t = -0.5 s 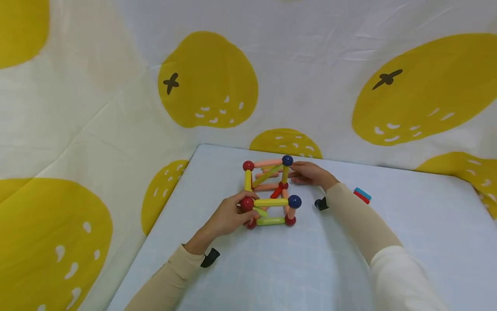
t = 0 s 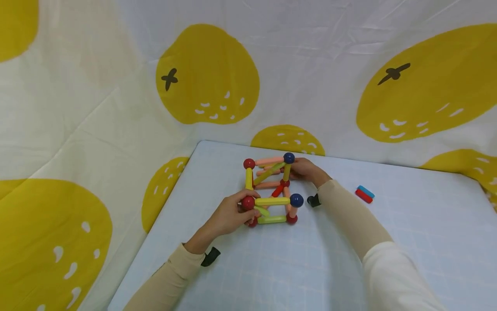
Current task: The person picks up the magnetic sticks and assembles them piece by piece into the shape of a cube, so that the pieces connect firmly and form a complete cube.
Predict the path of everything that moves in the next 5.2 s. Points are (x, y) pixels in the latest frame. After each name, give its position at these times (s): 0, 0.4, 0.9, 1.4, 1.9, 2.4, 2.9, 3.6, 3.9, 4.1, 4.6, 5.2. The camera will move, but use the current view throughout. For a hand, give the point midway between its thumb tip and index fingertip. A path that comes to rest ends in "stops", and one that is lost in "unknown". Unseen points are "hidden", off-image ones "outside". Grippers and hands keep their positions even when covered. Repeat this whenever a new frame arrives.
magnetic stick-and-ball cube frame: (271, 190) (271, 193) (271, 194) (272, 194) (272, 194) (272, 195) (272, 194) (274, 192) (285, 195) (298, 198) (308, 198) (308, 198)
long pink magnetic stick: hidden (300, 173) (313, 224) (283, 221) (283, 220) (280, 218) (282, 214) (281, 214) (282, 218) (282, 221) hidden hidden
left hand: (258, 208) (258, 208) (259, 207) (260, 207) (260, 208) (258, 208) (257, 205) (252, 225) (255, 212) (264, 199) (278, 187) (267, 166)
right hand: (280, 165) (308, 175) (324, 227) (292, 226) (287, 223) (281, 220) (289, 224) (295, 223) (295, 236) (289, 243) (281, 237) (329, 246)

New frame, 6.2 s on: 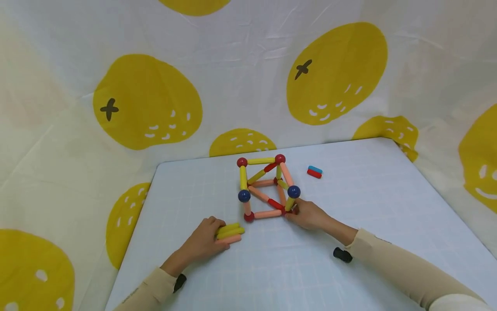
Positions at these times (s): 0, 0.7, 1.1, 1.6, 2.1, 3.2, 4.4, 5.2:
long yellow magnetic stick: (231, 232) (276, 247) (275, 247) (275, 247) (270, 247) (266, 197) (264, 193) (266, 193)
long yellow magnetic stick: (228, 227) (272, 240) (264, 240) stops
long pink magnetic stick: (228, 240) (273, 255) (266, 257) stops
left hand: (227, 238) (271, 255) (247, 212) (248, 192) (250, 194) (248, 195) (252, 197) (255, 196)
right hand: (288, 215) (287, 215) (297, 224) (290, 243) (280, 245) (278, 197) (296, 188) (291, 191)

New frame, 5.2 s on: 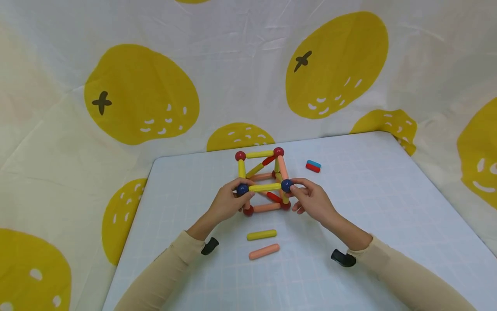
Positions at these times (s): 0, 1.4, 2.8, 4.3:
magnetic stick-and-ball cube frame: (264, 181) (262, 168) stops
long yellow magnetic stick: (265, 187) (264, 172) stops
short red magnetic stick: (313, 168) (312, 168) (267, 193) (257, 191)
left hand: (254, 191) (253, 176) stops
right hand: (290, 186) (319, 169) (271, 194) (260, 189)

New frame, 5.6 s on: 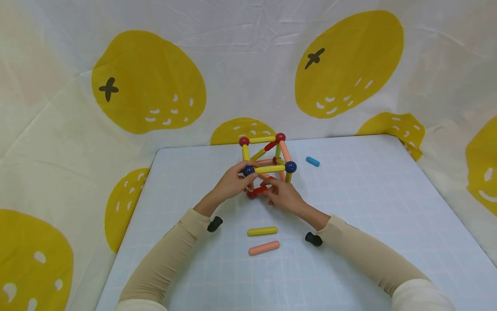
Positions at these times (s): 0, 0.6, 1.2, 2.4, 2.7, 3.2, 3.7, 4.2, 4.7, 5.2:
long yellow magnetic stick: (262, 231) (262, 231) (267, 209) (281, 190) (285, 212) (283, 214) (278, 211) (273, 207) (283, 189) (280, 184)
right hand: (261, 188) (277, 230) (274, 208) (287, 193) (292, 213) (285, 214) (275, 221) (275, 199) (293, 185) (288, 180)

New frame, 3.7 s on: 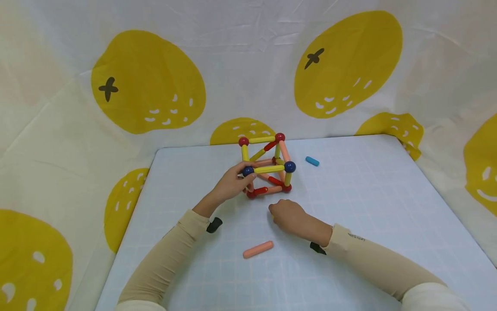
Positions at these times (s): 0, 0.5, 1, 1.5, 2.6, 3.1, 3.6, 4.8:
long yellow magnetic stick: (278, 210) (272, 207) (283, 189) (279, 184) (275, 177) (274, 178) (274, 178) (268, 182)
long pink magnetic stick: (258, 250) (258, 250) (258, 250) (258, 250) (258, 250) (258, 250) (256, 243) (305, 177)
right hand: (274, 221) (274, 199) (293, 185) (287, 180) (274, 178) (269, 238) (262, 236) (310, 174)

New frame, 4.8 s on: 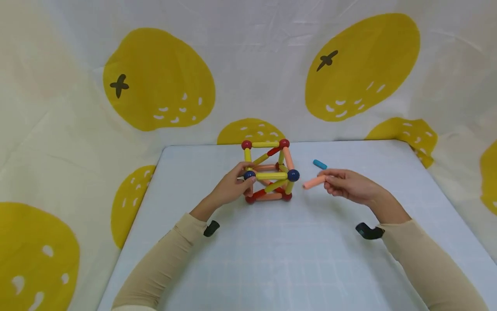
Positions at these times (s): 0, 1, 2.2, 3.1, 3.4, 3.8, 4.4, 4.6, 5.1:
long pink magnetic stick: (315, 181) (307, 224) (307, 224) (307, 224) (307, 224) (305, 225) (295, 149) (280, 148) (275, 148)
short blue magnetic stick: (320, 164) (320, 165) (259, 166) stops
right hand: (318, 179) (330, 166) (261, 162) (276, 153) (317, 185) (310, 220) (302, 144) (289, 141) (280, 142)

